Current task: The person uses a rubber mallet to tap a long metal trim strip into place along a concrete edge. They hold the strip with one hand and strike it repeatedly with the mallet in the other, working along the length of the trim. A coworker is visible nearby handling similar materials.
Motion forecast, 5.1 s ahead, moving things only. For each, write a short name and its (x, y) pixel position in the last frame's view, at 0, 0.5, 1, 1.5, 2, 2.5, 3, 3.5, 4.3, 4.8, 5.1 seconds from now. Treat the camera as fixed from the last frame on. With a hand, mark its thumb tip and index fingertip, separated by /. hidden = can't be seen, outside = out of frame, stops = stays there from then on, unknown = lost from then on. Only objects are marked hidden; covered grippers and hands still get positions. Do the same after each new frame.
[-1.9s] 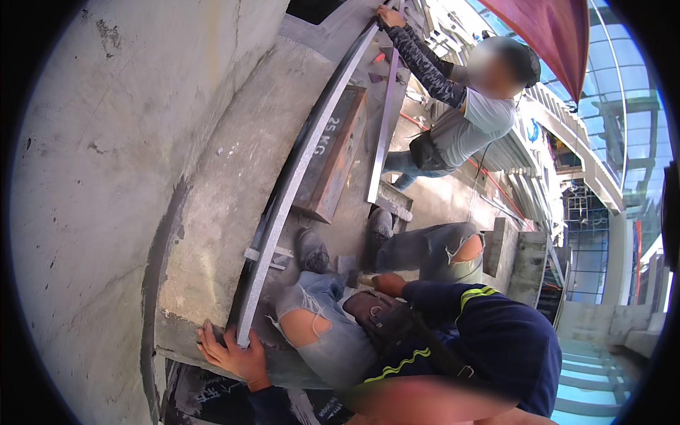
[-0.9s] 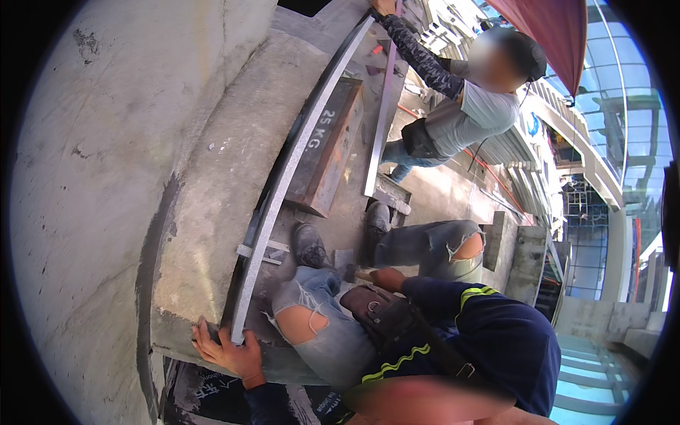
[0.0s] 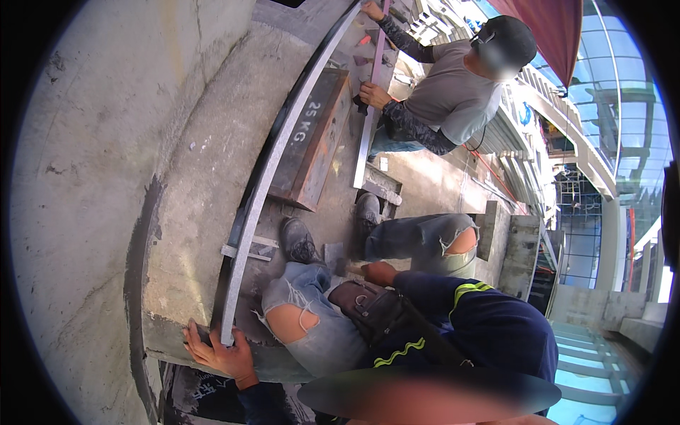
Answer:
rubber mallet with wooden handle: (354, 269) (354, 269) (352, 264) (353, 261) (424, 260) (404, 238) (389, 236) (358, 259) (342, 254) (339, 253) (343, 263)
left hand: (227, 329)/(216, 327) (228, 329)/(217, 329) (223, 325)/(212, 323) (214, 312)/(194, 309) (213, 309)/(193, 304) (214, 311)/(195, 304) (220, 310)/(199, 306) (223, 312)/(202, 307) (214, 313)/(197, 311) stops
right hand: (365, 277)/(365, 274) (367, 277)/(366, 274) (361, 269)/(361, 269) (358, 261)/(360, 254) (395, 286)/(390, 274) (378, 269)/(377, 267) (383, 268)/(385, 269) (372, 279)/(380, 274) (364, 276)/(368, 267) (360, 274)/(365, 264) (366, 276)/(363, 268)

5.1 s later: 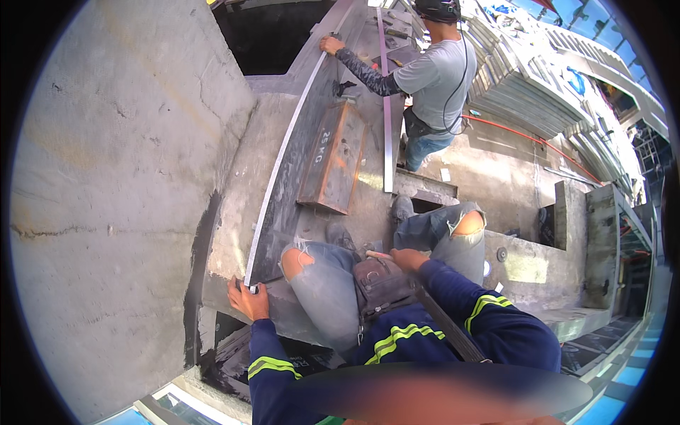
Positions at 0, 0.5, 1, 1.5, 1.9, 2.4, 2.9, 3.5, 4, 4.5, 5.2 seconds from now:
rubber mallet with wooden handle: (374, 254) (374, 240) (373, 223) (372, 202) (385, 199) (386, 177) (382, 206) (379, 213) (387, 225) (377, 215) (388, 215)
right hand: (396, 264)/(396, 258) (396, 269)/(393, 266) (384, 249)/(388, 249) (379, 259)/(375, 248) (389, 226)/(395, 234) (389, 224)/(397, 207) (395, 221)/(392, 234) (387, 230)/(390, 237) (384, 239)/(392, 248) (377, 245)/(381, 245) (386, 240)/(388, 238)

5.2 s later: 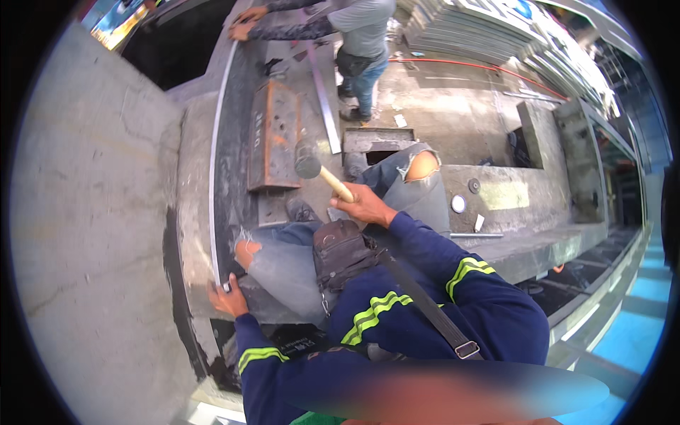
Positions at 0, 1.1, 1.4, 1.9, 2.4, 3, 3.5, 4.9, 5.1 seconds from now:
rubber mallet with wooden handle: (327, 177) (232, 285) (235, 282) (250, 239) (370, 184) (351, 183) (349, 183) (354, 136) (356, 137)
left hand: (232, 276)/(216, 282) (243, 286)/(227, 287) (246, 288)/(226, 288) (243, 283)/(227, 283) (226, 282)/(213, 287) (220, 277)/(213, 289) (223, 281)/(212, 290) (282, 261)/(245, 256) (278, 260)/(243, 256)
right hand: (331, 202)/(334, 200) (239, 271)/(235, 256) (241, 266)/(235, 252) (264, 240)/(257, 225) (359, 197)/(363, 199) (341, 195)/(346, 200) (339, 195)/(344, 198) (349, 182)/(352, 188) (351, 178)/(354, 187)

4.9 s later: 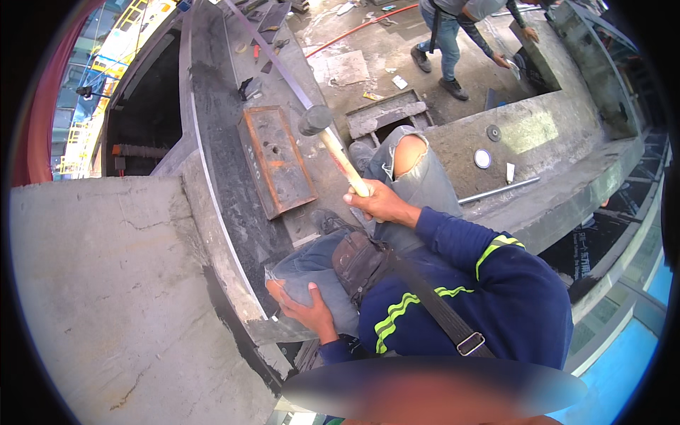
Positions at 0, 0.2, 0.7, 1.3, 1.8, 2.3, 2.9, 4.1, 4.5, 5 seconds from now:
rubber mallet with wooden handle: (334, 148) (336, 149) (339, 152) (350, 155) (355, 171) (361, 172) (362, 172) (359, 180) (323, 185) (314, 219)
right hand: (345, 198)/(351, 201) (345, 194)/(353, 199) (345, 195)/(354, 199) (350, 190)/(360, 195) (352, 191)/(363, 198) (354, 187)/(362, 195) (355, 187)/(365, 195) (344, 204)/(354, 210) (346, 214)/(352, 204) (353, 228)/(356, 219)

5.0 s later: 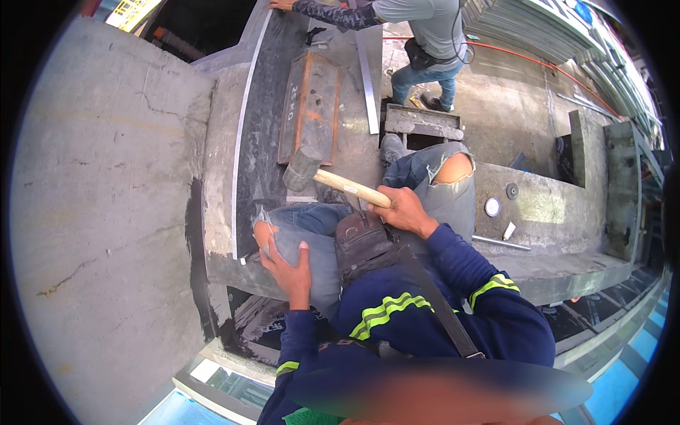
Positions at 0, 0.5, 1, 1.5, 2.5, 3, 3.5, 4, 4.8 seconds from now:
rubber mallet with wooden handle: (336, 182) (345, 162) (347, 158) (346, 161) (343, 173) (344, 174) (342, 154) (379, 152) (381, 161)
right hand: (369, 207)/(374, 202) (375, 198)/(382, 192) (374, 195)/(383, 191) (374, 197)/(382, 192) (372, 203)/(379, 195) (372, 204)/(379, 196) (370, 195)/(377, 191) (383, 183)/(391, 186) (384, 183)/(391, 188)

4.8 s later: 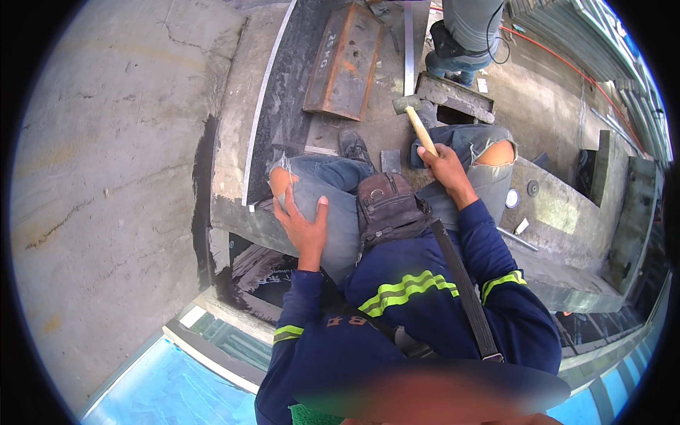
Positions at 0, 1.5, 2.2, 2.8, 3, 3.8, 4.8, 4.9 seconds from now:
rubber mallet with wooden handle: (418, 126) (413, 130) (412, 130) (411, 129) (411, 129) (412, 130) (341, 160) (340, 159)
right hand: (418, 149)/(422, 156) (413, 151)/(418, 157) (412, 151)/(417, 156) (410, 151)/(416, 155) (411, 152)/(416, 155) (411, 150)/(417, 156) (394, 179)/(400, 171) (394, 184)/(399, 175)

